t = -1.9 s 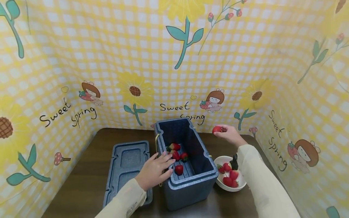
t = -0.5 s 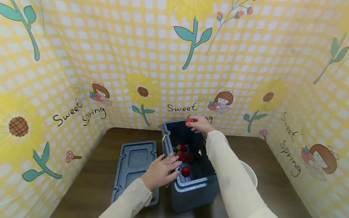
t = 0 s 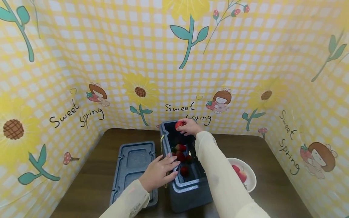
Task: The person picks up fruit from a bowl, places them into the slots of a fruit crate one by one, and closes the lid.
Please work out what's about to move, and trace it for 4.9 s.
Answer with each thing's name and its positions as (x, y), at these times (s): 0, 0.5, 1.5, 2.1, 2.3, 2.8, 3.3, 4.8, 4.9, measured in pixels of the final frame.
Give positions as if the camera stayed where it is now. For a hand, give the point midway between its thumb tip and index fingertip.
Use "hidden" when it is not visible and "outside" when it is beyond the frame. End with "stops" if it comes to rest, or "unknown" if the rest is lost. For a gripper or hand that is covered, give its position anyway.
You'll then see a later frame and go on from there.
red strawberry: (179, 125) (177, 133) (172, 147) stops
right hand: (171, 125) (169, 133) (171, 138) (192, 123) (201, 130) (222, 162) (221, 172) (216, 173) (216, 172)

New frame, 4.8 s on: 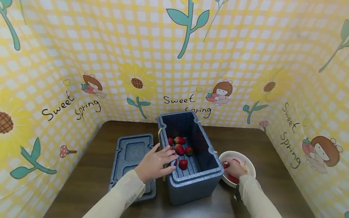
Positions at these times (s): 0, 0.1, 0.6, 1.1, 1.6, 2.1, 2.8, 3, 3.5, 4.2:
small leafy strawberry: (226, 165) (226, 164) (228, 161) (232, 152) (230, 135) (214, 119) (195, 108) (186, 109) (179, 114) (176, 124)
right hand: (214, 167) (214, 166) (217, 162) (222, 152) (220, 134) (205, 119) (186, 110) (180, 110) (172, 115) (169, 125)

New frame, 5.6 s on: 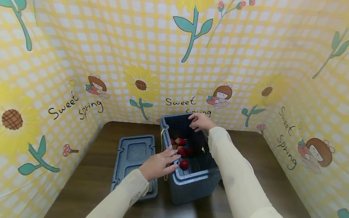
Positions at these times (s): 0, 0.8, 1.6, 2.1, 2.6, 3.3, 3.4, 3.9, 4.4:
plump red strawberry: (227, 172) (227, 172) (227, 172) (226, 169) (227, 165) (230, 151) (230, 147) (226, 138) (218, 130)
right hand: (184, 122) (225, 145) (221, 170) (215, 171) (216, 167) (220, 152) (220, 148) (216, 138) (207, 130)

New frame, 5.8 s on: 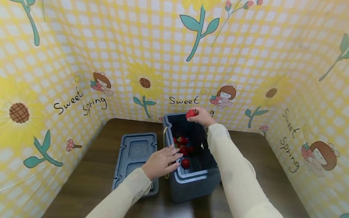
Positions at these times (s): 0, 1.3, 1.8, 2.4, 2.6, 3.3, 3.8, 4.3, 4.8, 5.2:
plump red strawberry: (192, 114) (180, 126) (179, 131) (186, 141) stops
right hand: (183, 115) (172, 127) (171, 131) (176, 127) (178, 123) (208, 123) (222, 145) (232, 162) (229, 167) (225, 171)

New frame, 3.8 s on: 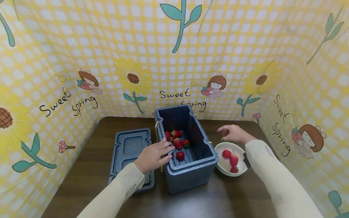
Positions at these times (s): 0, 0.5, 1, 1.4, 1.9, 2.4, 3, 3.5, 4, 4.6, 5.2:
large red strawberry: (233, 160) (233, 160) (233, 160) (226, 161) (223, 160) (224, 152) (222, 134) (211, 121) (196, 117) (187, 112) (173, 111)
right hand: (213, 136) (225, 153) (223, 158) (219, 162) (216, 163) (215, 154) (213, 135) (201, 123) (188, 117) (180, 113) (166, 112)

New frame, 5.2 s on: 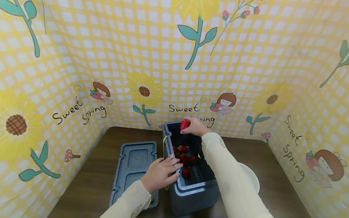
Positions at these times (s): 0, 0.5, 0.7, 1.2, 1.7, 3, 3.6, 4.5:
large red strawberry: (185, 125) (179, 120) (179, 123) (180, 134) (180, 140) hidden hidden hidden
small red strawberry: (241, 190) (241, 190) (241, 190) (241, 190) (241, 190) (241, 190) (241, 190) (235, 186)
right hand: (176, 125) (170, 119) (170, 123) (172, 134) (173, 140) (226, 157) (230, 178) (226, 187)

